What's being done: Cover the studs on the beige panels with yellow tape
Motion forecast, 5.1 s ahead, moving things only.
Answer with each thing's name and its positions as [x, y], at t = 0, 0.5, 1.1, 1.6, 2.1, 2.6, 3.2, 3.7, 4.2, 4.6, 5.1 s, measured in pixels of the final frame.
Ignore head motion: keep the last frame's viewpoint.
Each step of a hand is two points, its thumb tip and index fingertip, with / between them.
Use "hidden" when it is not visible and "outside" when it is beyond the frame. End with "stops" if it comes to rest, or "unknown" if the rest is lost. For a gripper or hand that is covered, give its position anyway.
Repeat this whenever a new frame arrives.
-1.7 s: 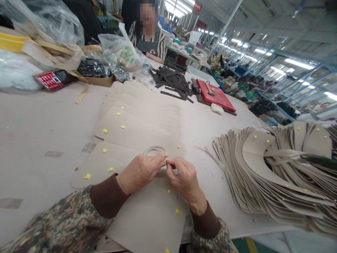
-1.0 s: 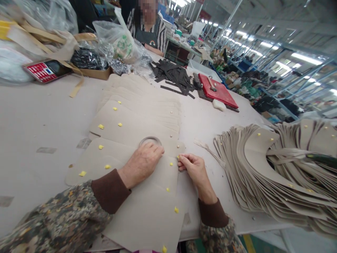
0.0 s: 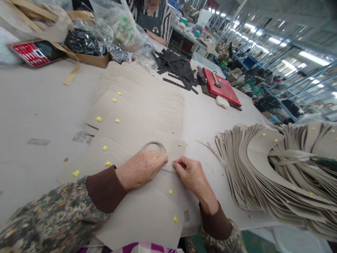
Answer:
roll of yellow tape: [154, 152] [153, 148] [157, 155] [158, 152] [162, 139] [161, 140] [149, 125] [145, 131] [146, 140] [149, 145] [149, 143]
left hand: [163, 162]/[160, 168] [164, 159]/[162, 164] [166, 160]/[172, 149] [168, 156]/[164, 163] [170, 153]/[168, 154] [168, 155]/[167, 155] [156, 135]/[159, 135] [154, 137]/[156, 140] [153, 149]/[161, 141] [157, 156]/[164, 143] [159, 152]/[158, 159]
right hand: [175, 164]/[173, 166] [176, 165]/[173, 168] [174, 162]/[170, 159] [174, 159]/[170, 161] [182, 145]/[181, 150] [177, 145]/[177, 148] [177, 146]/[176, 149] [173, 137]/[175, 141] [176, 140]/[173, 140] [166, 153]/[160, 156] [166, 148]/[165, 152]

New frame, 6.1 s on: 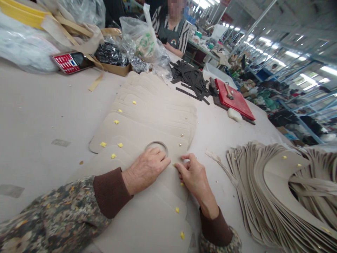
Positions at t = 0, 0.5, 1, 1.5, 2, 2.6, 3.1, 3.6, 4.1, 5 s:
roll of yellow tape: [156, 152] [159, 148] [163, 158] [163, 156] [162, 146] [159, 145] [159, 145] [162, 146] [121, 164] [99, 223]
left hand: [163, 163]/[163, 168] [165, 160]/[165, 165] [173, 166]/[179, 153] [172, 159]/[171, 166] [170, 157]/[170, 160] [166, 158]/[165, 162] [165, 158]/[165, 161] [167, 158]/[167, 160] [129, 169]/[130, 144] outside/[123, 248]
right hand: [178, 164]/[180, 160] [175, 163]/[173, 166] [179, 165]/[173, 163] [181, 163]/[175, 165] [184, 149]/[181, 152] [182, 149]/[185, 147] [179, 150]/[177, 152] [191, 149]/[187, 150] [189, 152]/[186, 149] [155, 144]/[155, 139]

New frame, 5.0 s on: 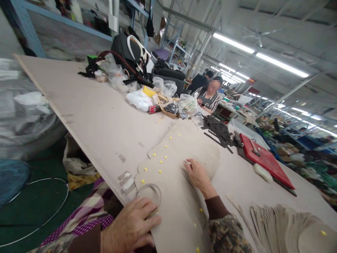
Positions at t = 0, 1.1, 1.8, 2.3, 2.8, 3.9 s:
roll of yellow tape: [149, 197] [149, 195] [122, 155] [148, 160] [153, 168] [147, 167]
bundle of beige panels with yellow-taped studs: [174, 205] [173, 205] [164, 196] [166, 188] [174, 195] [162, 189]
left hand: [157, 239]/[159, 222] [158, 223]/[160, 217] [139, 188]/[135, 150] [149, 188]/[148, 171] [153, 193]/[153, 180] [136, 186]/[147, 183]
right hand: [187, 165]/[186, 162] [171, 197]/[172, 189] [183, 196]/[177, 180] [179, 200]/[182, 174] [220, 201]/[212, 194] [195, 199]/[191, 202]

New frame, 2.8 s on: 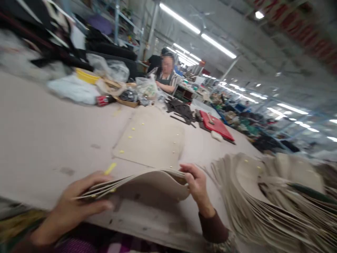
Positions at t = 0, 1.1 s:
roll of yellow tape: [110, 169] [96, 173]
bundle of beige panels with yellow-taped studs: [142, 186] [119, 189]
left hand: [114, 197]/[113, 182] [75, 205]/[105, 189]
right hand: [184, 172]/[178, 169] [162, 181]/[158, 185]

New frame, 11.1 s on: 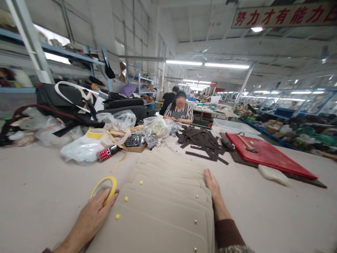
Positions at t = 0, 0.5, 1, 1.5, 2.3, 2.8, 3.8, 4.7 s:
roll of yellow tape: [104, 191] [100, 193] [102, 195] [89, 192] hidden hidden hidden hidden
fanned stack of beige studded panels: [163, 204] [162, 208] [165, 202] [159, 219] [149, 242] stops
left hand: [117, 193]/[114, 200] [114, 195]/[113, 199] [115, 198]/[109, 209] [107, 195]/[108, 193] unknown

